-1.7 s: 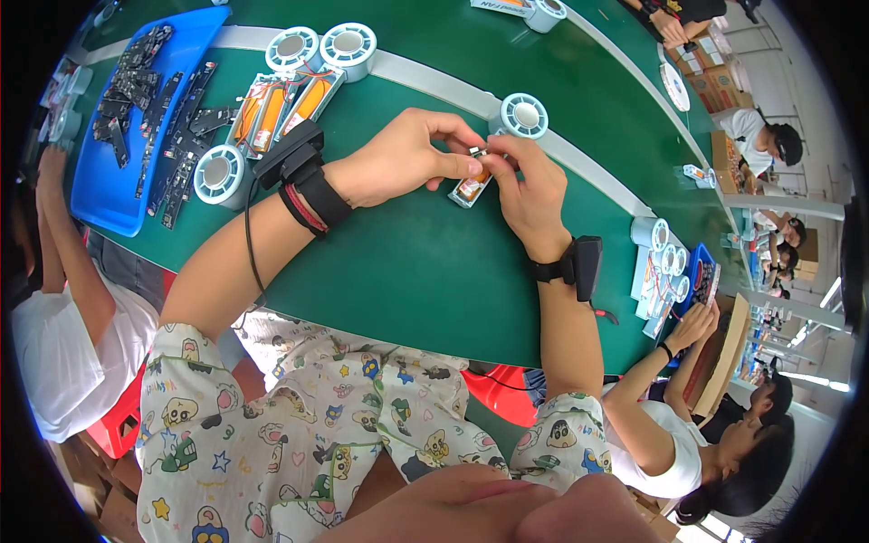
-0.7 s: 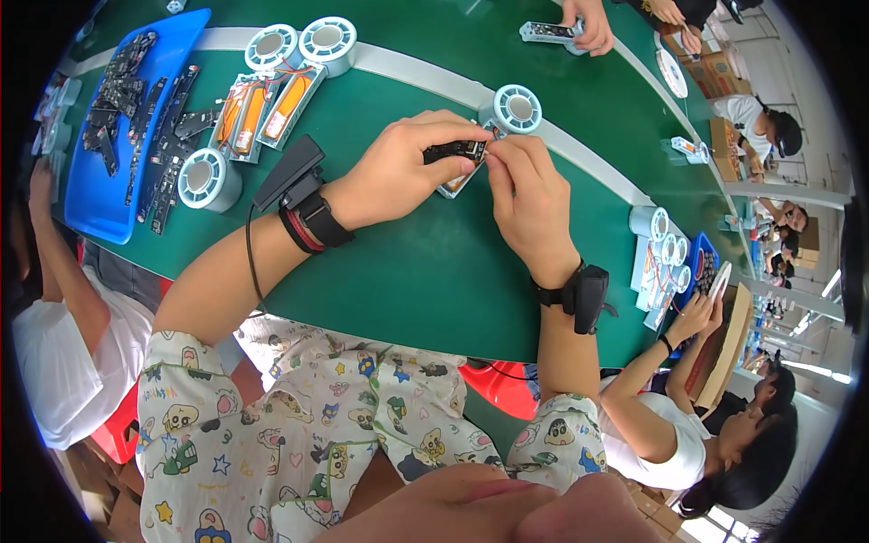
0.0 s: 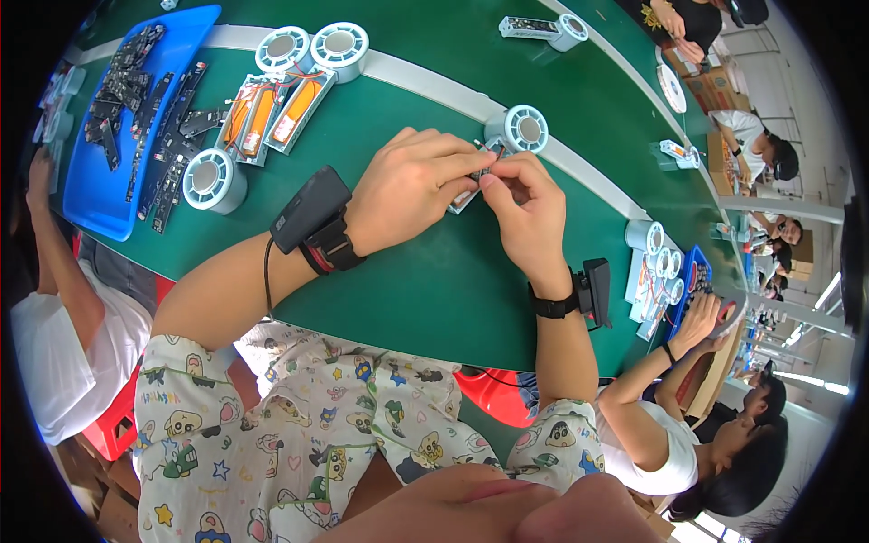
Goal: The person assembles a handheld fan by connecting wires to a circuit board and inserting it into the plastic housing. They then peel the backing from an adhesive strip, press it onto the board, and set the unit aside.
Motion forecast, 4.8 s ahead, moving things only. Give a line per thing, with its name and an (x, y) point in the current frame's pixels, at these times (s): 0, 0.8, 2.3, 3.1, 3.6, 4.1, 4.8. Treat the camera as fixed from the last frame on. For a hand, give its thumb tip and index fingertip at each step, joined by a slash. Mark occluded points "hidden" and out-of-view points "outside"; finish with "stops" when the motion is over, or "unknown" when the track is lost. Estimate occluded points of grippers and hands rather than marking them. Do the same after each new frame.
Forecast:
light blue handheld fan housing with battery: (497, 159) (487, 166) (494, 177) (489, 178) (495, 173) stops
narrow black circuit board: (478, 174) (460, 162) (466, 171) stops
left hand: (466, 183)/(488, 157) (465, 178)/(491, 150) (443, 181)/(503, 178) (482, 182)/(492, 159) (490, 189)/(482, 173) stops
right hand: (486, 177)/(486, 166) (494, 174)/(490, 165) (490, 192)/(488, 185) (490, 176)/(493, 165) (498, 180)/(501, 172) (500, 166)/(510, 165) (501, 170)/(510, 171)

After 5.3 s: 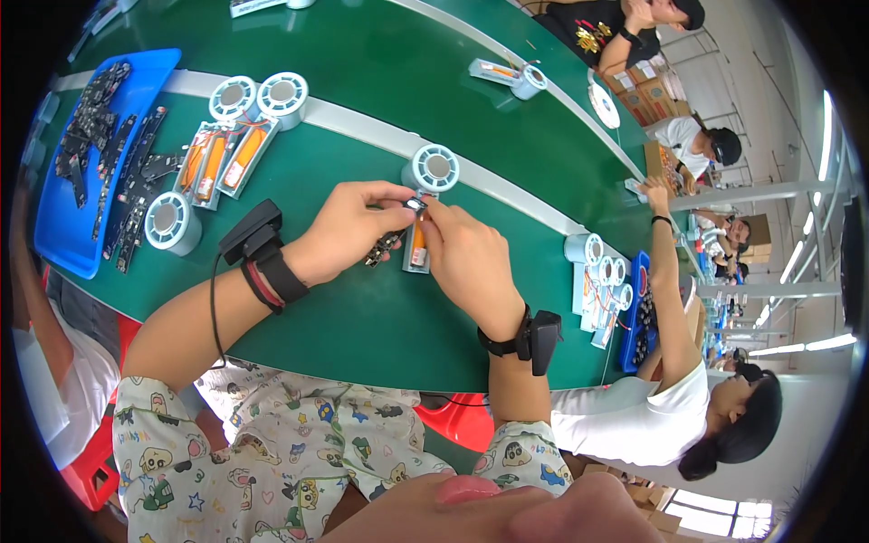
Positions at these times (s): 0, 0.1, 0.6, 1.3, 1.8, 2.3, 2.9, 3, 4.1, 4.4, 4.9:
light blue handheld fan housing with battery: (426, 206) (426, 206) (426, 206) (421, 206) (427, 204) (433, 203) (491, 80) (491, 76) (361, 38) stops
narrow black circuit board: (392, 233) (389, 234) (392, 232) (397, 231) (422, 232) (429, 232) (491, 91) (491, 87) (366, 46) stops
light blue handheld fan housing with battery: (509, 77) (509, 77) (509, 77) (509, 77) (509, 77) (509, 77) (509, 77) (509, 77) (431, 175) (427, 191) (420, 222)
narrow black circuit board: (166, 163) (166, 163) (166, 163) (166, 163) (166, 163) (166, 163) (166, 163) (166, 163) (166, 163) (167, 164) (303, 93)
left hand: (411, 213)/(414, 203) (403, 211)/(409, 200) (398, 206)/(406, 197) (397, 205)/(402, 195) (422, 206)/(414, 193) (432, 209)/(420, 198) (438, 220)/(434, 212) (437, 221)/(434, 212) (447, 222)/(449, 211) (439, 231)/(444, 214) (446, 191)/(440, 180)
right hand: (427, 224)/(430, 210) (423, 220)/(426, 205) (421, 226)/(425, 215) (422, 227)/(422, 207) (430, 205)/(434, 204) (440, 211)/(442, 213) (484, 89)/(499, 108) (483, 85)/(498, 104) (405, 107)/(383, 89) (195, 160)/(201, 137) (354, 133)/(375, 134)

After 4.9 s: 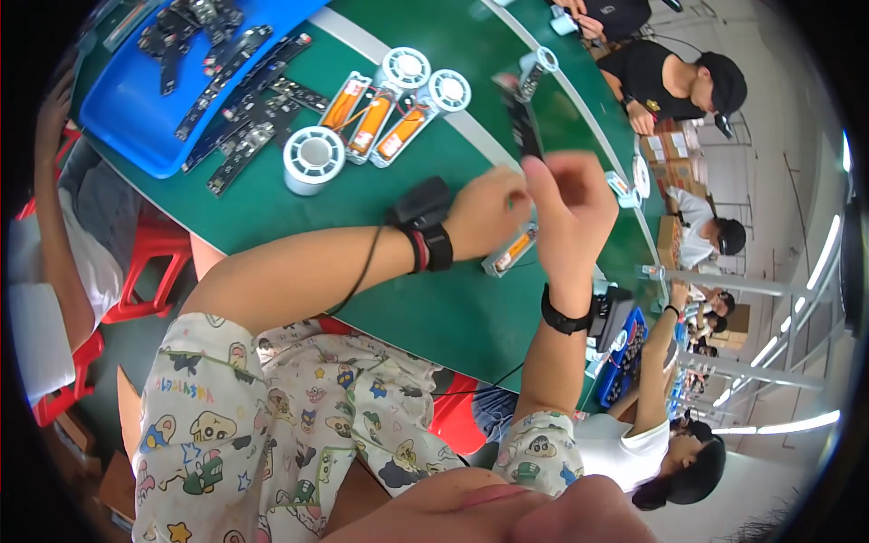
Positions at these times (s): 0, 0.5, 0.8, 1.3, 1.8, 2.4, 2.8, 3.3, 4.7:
narrow black circuit board: (521, 122) (502, 165) (511, 198) (507, 209) (526, 220) (526, 225) (515, 225) stops
left hand: (535, 220)/(531, 210) (517, 168)/(516, 169) (517, 213)/(517, 193) (503, 232)/(518, 214) (511, 228)/(530, 211) (520, 232)/(523, 221) (514, 235)/(519, 223) (512, 237)/(512, 227) (509, 236)/(506, 227)
right hand: (520, 161)/(534, 168) (512, 235)/(518, 225) (538, 248)/(546, 232) (509, 243)/(516, 227) (516, 230)/(522, 225) (518, 231)/(523, 233) (513, 233)/(520, 238) stops

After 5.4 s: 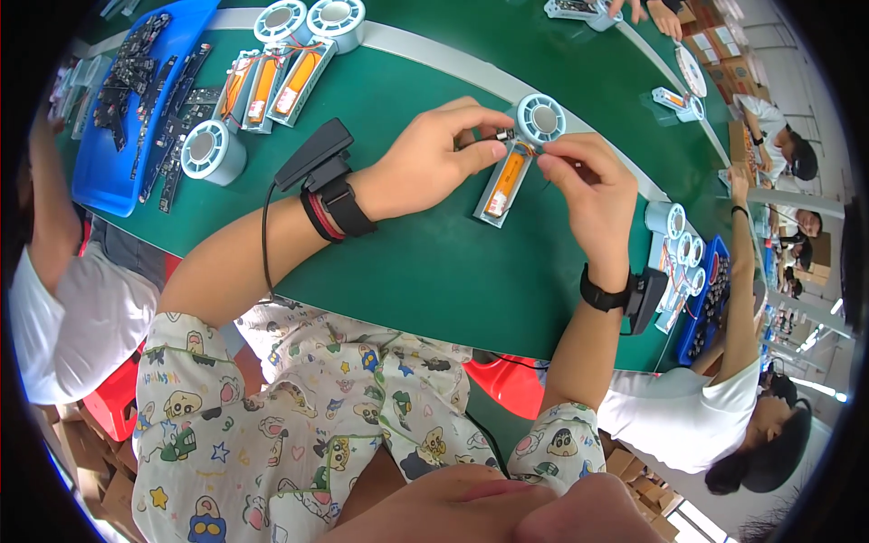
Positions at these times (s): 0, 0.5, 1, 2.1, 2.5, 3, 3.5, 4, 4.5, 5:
narrow black circuit board: (489, 137) (490, 139) (495, 141) (485, 145) (490, 152) (500, 176) (487, 174) stops
small beige card with dark strips: hidden hidden hidden (690, 82) (690, 82) (684, 118) (532, 123) (504, 150) (469, 183) (468, 135)
left hand: (499, 153)/(509, 133) (491, 153)/(512, 130) (494, 157)/(514, 133) (496, 159)/(519, 134) (495, 171)/(518, 142) (497, 189)/(521, 167) (495, 172)/(514, 125) (489, 198)/(496, 172) (502, 153)/(505, 154) (498, 108)/(508, 119)
right hand: (545, 158)/(549, 145) (561, 152)/(570, 124) (542, 147)/(544, 126) (527, 155)/(545, 126) (551, 142)/(577, 114) (646, 112)/(676, 112) (545, 151)/(548, 137) (532, 167)/(536, 159) (517, 161)/(521, 151) (508, 170)/(515, 158)

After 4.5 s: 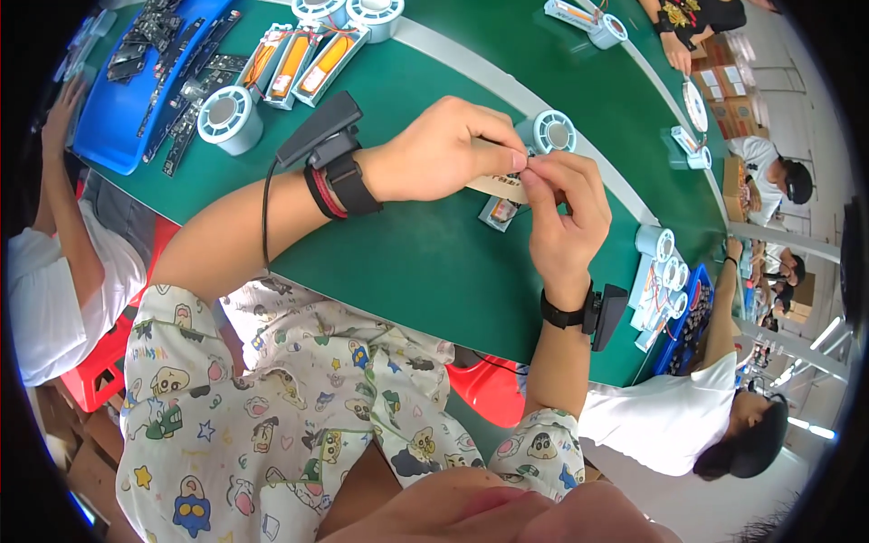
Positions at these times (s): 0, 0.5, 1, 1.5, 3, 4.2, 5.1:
small beige card with dark strips: (498, 185) (501, 140) (528, 162) (532, 170) hidden (262, 309) (246, 85)
left hand: (518, 162)/(519, 164) (520, 119)/(525, 131) (514, 151)/(532, 145) (515, 156)/(535, 147) (373, 275)/(377, 266) (298, 270)/(304, 248) (276, 91)/(276, 90)
right hand: (530, 172)/(536, 163) (521, 179)/(529, 168) (537, 169)/(546, 154) (540, 169)/(543, 161) (436, 249)/(432, 243) (316, 271)/(308, 267) unknown

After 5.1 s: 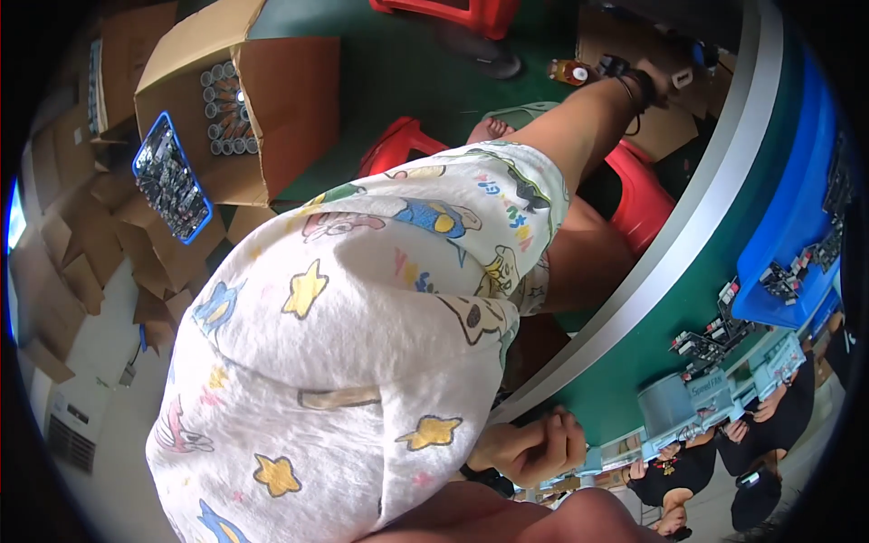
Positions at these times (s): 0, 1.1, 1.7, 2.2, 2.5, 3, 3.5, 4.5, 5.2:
narrow black circuit board: hidden (569, 456) (582, 454) (579, 457) (579, 454) (578, 452) (594, 450) (575, 448) (583, 443)
left hand: (663, 100)/(662, 95) (572, 441)/(584, 461) (577, 444)/(586, 462) (577, 445)/(586, 468) (576, 439)/(586, 467) (577, 433)/(584, 465) (587, 441)/(599, 458) (584, 440)/(579, 461) (584, 432)/(578, 459)

